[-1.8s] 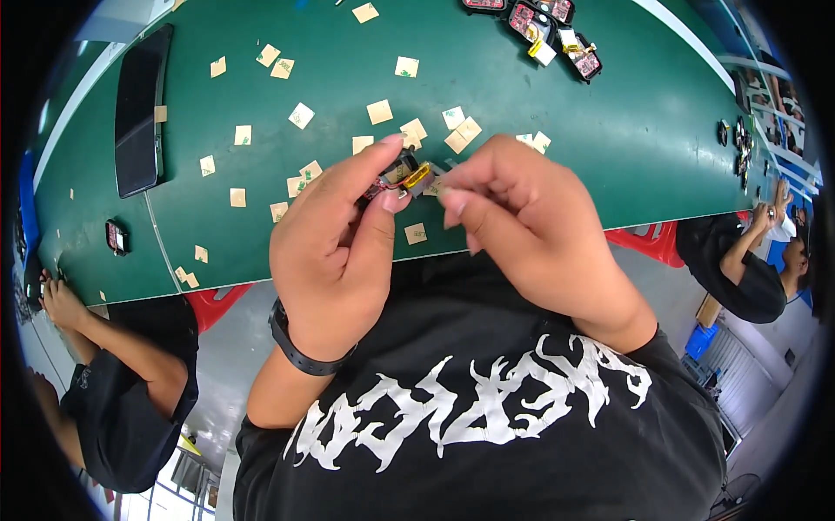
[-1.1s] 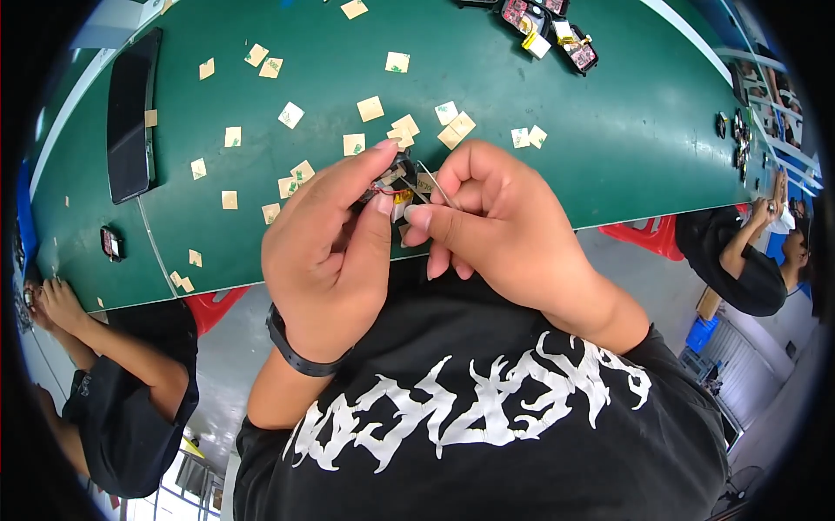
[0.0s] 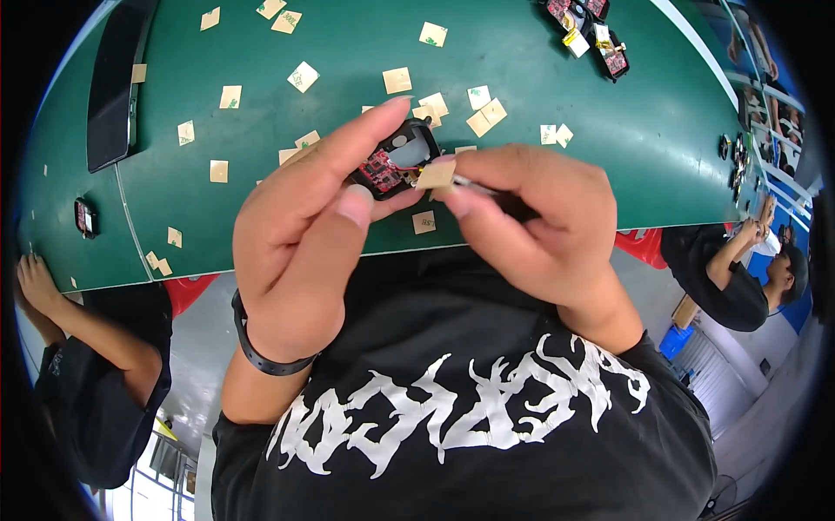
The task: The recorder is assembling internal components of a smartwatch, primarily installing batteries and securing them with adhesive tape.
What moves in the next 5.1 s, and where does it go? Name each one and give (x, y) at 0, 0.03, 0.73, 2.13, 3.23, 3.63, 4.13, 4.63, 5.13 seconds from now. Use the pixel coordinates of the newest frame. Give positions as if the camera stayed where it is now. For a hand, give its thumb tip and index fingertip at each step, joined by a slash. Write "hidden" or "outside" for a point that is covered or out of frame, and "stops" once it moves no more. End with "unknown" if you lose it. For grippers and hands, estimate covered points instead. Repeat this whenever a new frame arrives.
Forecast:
open black smartwatch case with red board and battery: (395, 159) (398, 159) (392, 150) (379, 144) (358, 141) (365, 145) (415, 181) (498, 284) (507, 318)
metal tweezers: (480, 189) (486, 184) (467, 163) (469, 152) hidden hidden (521, 297) (544, 307) (530, 352)
beige square of tape backing: (436, 175) (441, 167) (426, 141) (437, 127) (520, 171) (450, 317) hidden hidden hidden
left hand: (348, 186)/(383, 103) (356, 188)/(386, 105) (390, 171)/(392, 106) (378, 171)/(387, 106) (346, 159)/(362, 92) (339, 159)/(368, 92) (361, 185)/(396, 117) (452, 306)/(476, 189) (472, 342)/(481, 201)
right hand: (448, 211)/(447, 176) (450, 209)/(450, 174) (444, 176)/(440, 161) (422, 172)/(416, 149) (537, 184)/(504, 161) (483, 328)/(436, 266) (544, 277)/(550, 274) (583, 280)/(609, 286) (566, 319)/(585, 321)

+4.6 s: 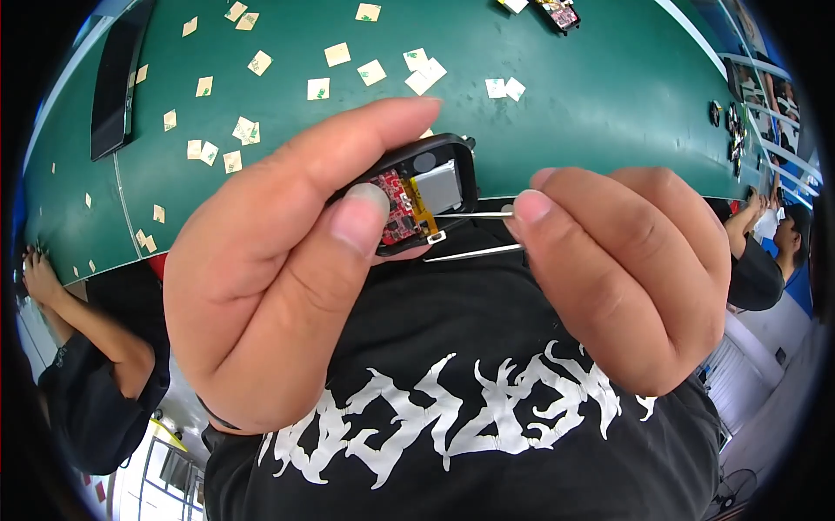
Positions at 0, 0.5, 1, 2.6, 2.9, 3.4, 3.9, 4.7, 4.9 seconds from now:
open black smartwatch case with red board and battery: (412, 195) (419, 225) (422, 256) (360, 246) (365, 255) (368, 272) (368, 272) (369, 257) (369, 254)
metal tweezers: (485, 234) (466, 280) (473, 310) (409, 272) (413, 289) (420, 310) (410, 312) (414, 298) (415, 295)
left hand: (345, 202)/(388, 112) (342, 217)/(390, 118) (354, 269)/(402, 158) (318, 294)/(356, 170) (310, 292)/(352, 170) (318, 295)/(361, 189) (317, 283)/(363, 187) (325, 251)/(365, 179) (325, 253)/(361, 177)
right hand: (536, 208)/(551, 192) (517, 250)/(518, 225) (512, 282)/(521, 248) (467, 275)/(462, 246) (471, 274)/(476, 259) (466, 297)/(466, 270) (459, 294)/(457, 274) (465, 285)/(467, 262) (461, 285)/(462, 261)

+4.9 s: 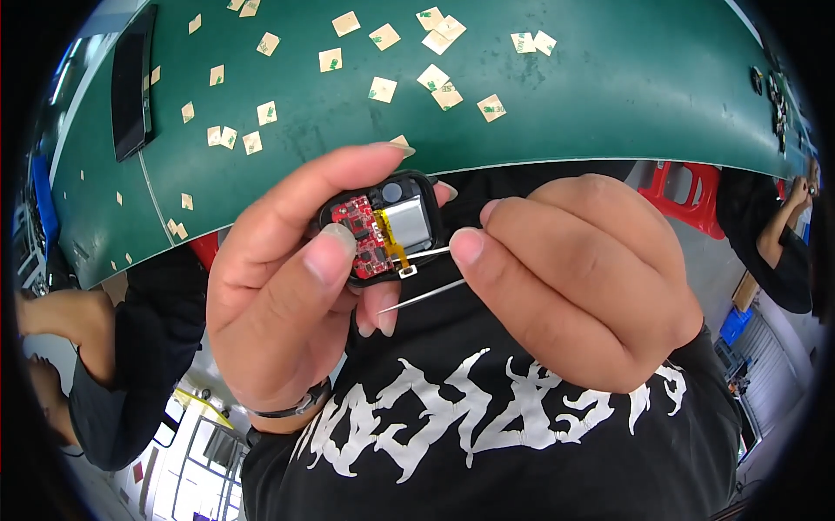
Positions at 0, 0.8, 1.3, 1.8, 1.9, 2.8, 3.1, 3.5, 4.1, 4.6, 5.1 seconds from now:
open black smartwatch case with red board and battery: (381, 227) (385, 232) (387, 227) (395, 239) (395, 238) (391, 245) (393, 251) (394, 252) (400, 250) (395, 251) (390, 255)
metal tweezers: (433, 271) (430, 270) (431, 268) (437, 276) (437, 278) (434, 289) (437, 294) (439, 294) (444, 285) (447, 289) (434, 299)
left hand: (323, 226)/(374, 146) (331, 228)/(381, 163) (331, 222)/(382, 153) (346, 225)/(389, 166) (346, 225)/(387, 164) (339, 242)/(378, 170) (345, 249)/(377, 173) (344, 254)/(369, 166) (353, 258)/(385, 173) (352, 251)/(385, 176) (347, 257)/(379, 176)
right hand: (489, 259)/(483, 231) (482, 255)/(476, 231) (477, 258)/(474, 230) (488, 256)/(482, 238) (493, 262)/(488, 239) (494, 283)/(488, 254) (499, 285)/(488, 260) (505, 292)/(492, 256) (498, 282)/(478, 237) (500, 281)/(486, 238) (498, 287)/(484, 259)

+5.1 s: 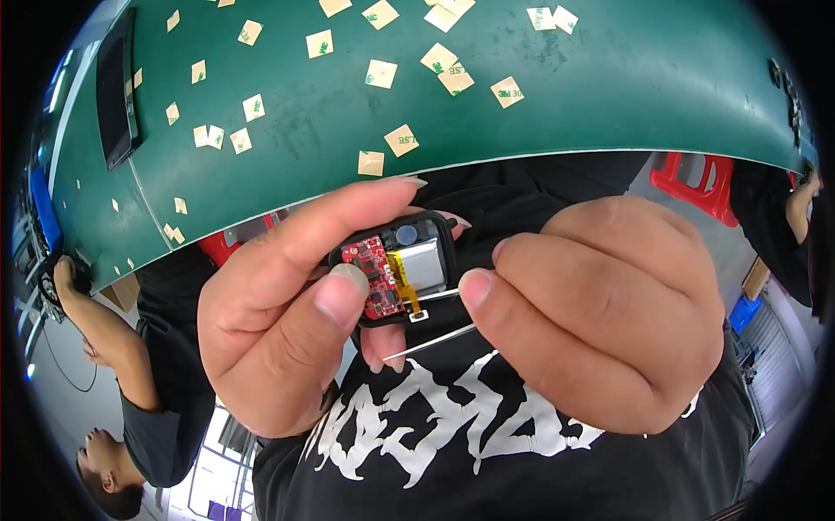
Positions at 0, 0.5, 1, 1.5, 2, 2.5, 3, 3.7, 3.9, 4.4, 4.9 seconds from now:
open black smartwatch case with red board and battery: (393, 267) (399, 274) (402, 271) (391, 267) (388, 279) (384, 272) (386, 281) (388, 290) (389, 282) (375, 274) (377, 268)
metal tweezers: (444, 315) (450, 317) (452, 315) (451, 308) (446, 327) (444, 320) (439, 327) (445, 341) (453, 330) (440, 324) (441, 311)
left hand: (342, 277)/(379, 172) (346, 283)/(388, 183) (344, 276)/(393, 177) (337, 267)/(388, 178) (331, 287)/(379, 180) (332, 282)/(368, 174) (333, 287)/(366, 183) (345, 307)/(386, 191) (347, 292)/(380, 189) (317, 269)/(354, 178) (319, 273)/(362, 176)
right hand: (515, 299)/(501, 275) (515, 308)/(490, 263) (515, 296)/(500, 263) (508, 296)/(501, 259) (499, 309)/(487, 275) (506, 312)/(486, 272) (497, 310)/(474, 280) (502, 324)/(488, 299) (513, 321)/(496, 288) (501, 321)/(490, 278) (497, 308)/(482, 265)

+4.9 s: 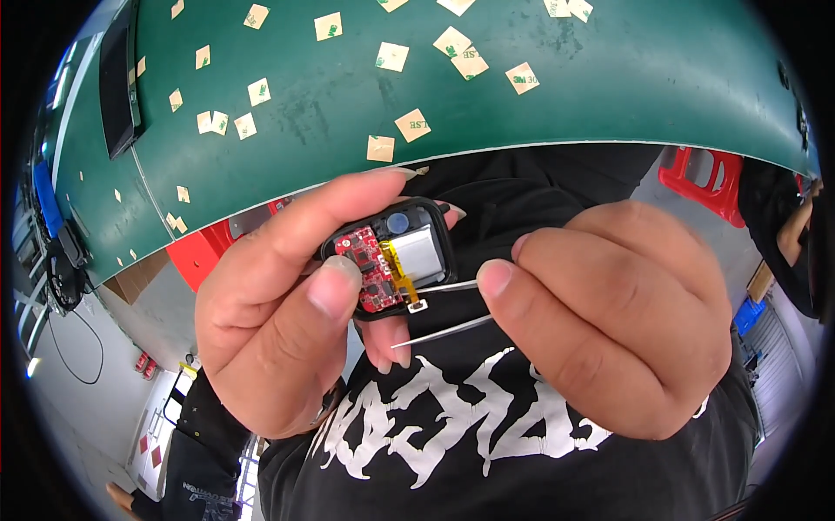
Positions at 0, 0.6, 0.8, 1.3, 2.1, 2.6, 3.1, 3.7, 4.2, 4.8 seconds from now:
open black smartwatch case with red board and battery: (388, 259) (389, 272) (393, 268) (401, 278) (345, 255) (245, 232) (218, 250) (240, 263) (256, 271) (244, 242)
metal tweezers: (454, 306) (453, 319) (457, 315) (456, 321) (492, 264) (365, 300) (230, 304) (264, 310) (284, 318) (300, 282)
left hand: (326, 264)/(372, 163) (337, 275)/(375, 173) (337, 275)/(377, 177) (353, 292)/(396, 201) (330, 271)/(333, 183) (193, 273)/(220, 128) (184, 292)/(184, 167) (193, 296)/(218, 173) (214, 305)/(229, 190) (230, 271)/(221, 172)
right hand: (511, 303)/(499, 257) (518, 301)/(509, 275) (524, 305)/(514, 277) (517, 305)/(503, 282) (556, 252)/(538, 222) (430, 273)/(365, 228) (290, 275)/(194, 263) (338, 313)/(238, 266) (359, 310)/(271, 283) (384, 288)/(289, 237)

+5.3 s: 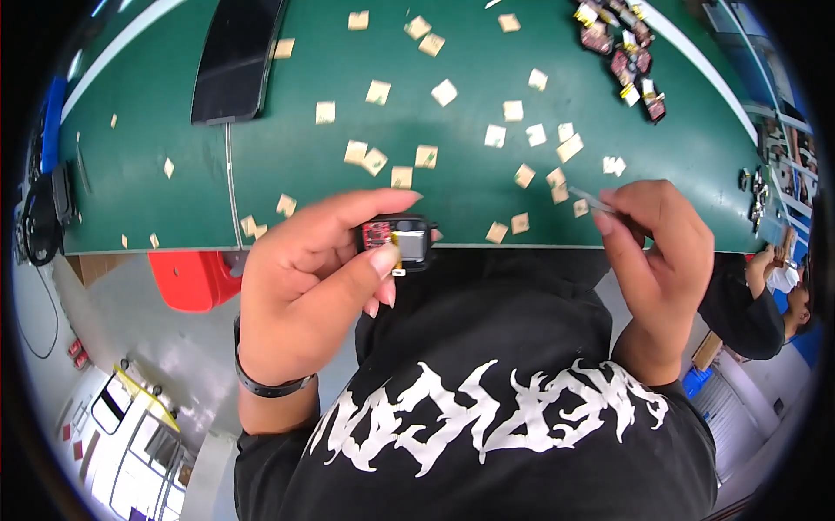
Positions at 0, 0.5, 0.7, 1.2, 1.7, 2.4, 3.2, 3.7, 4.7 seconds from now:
open black smartwatch case with red board and battery: (395, 242) (201, 217) (148, 210) (138, 186) (128, 154) stops
metal tweezers: (596, 202) (678, 107) (638, 30) (631, 12) (598, 157) (583, 159) (539, 170) (572, 180) (554, 171)
open black smartwatch case with red board and battery: hidden (605, 1) (605, 1) (615, 7) (509, 175) (502, 155) (508, 160) (498, 155) (489, 154)
beige square of tape backing: hidden hidden hidden hidden (573, 144) (574, 148) (514, 158) (537, 144) (527, 133)
left hand: (380, 258)/(395, 200) (195, 220)/(185, 193) (144, 210)/(137, 192) (162, 136)/(137, 104) (499, 171)/(503, 140) (500, 178)/(495, 136) (495, 180)/(499, 144) (493, 170)/(483, 132) (484, 172)/(481, 138)
right hand: (604, 222)/(612, 198) (674, 93)/(681, 115) (637, 28)/(656, 56) (617, 24)/(654, 35) (576, 194)/(599, 182) (579, 194)/(594, 168) (551, 190)/(567, 187) (539, 197)/(553, 179) (518, 162)/(512, 156)

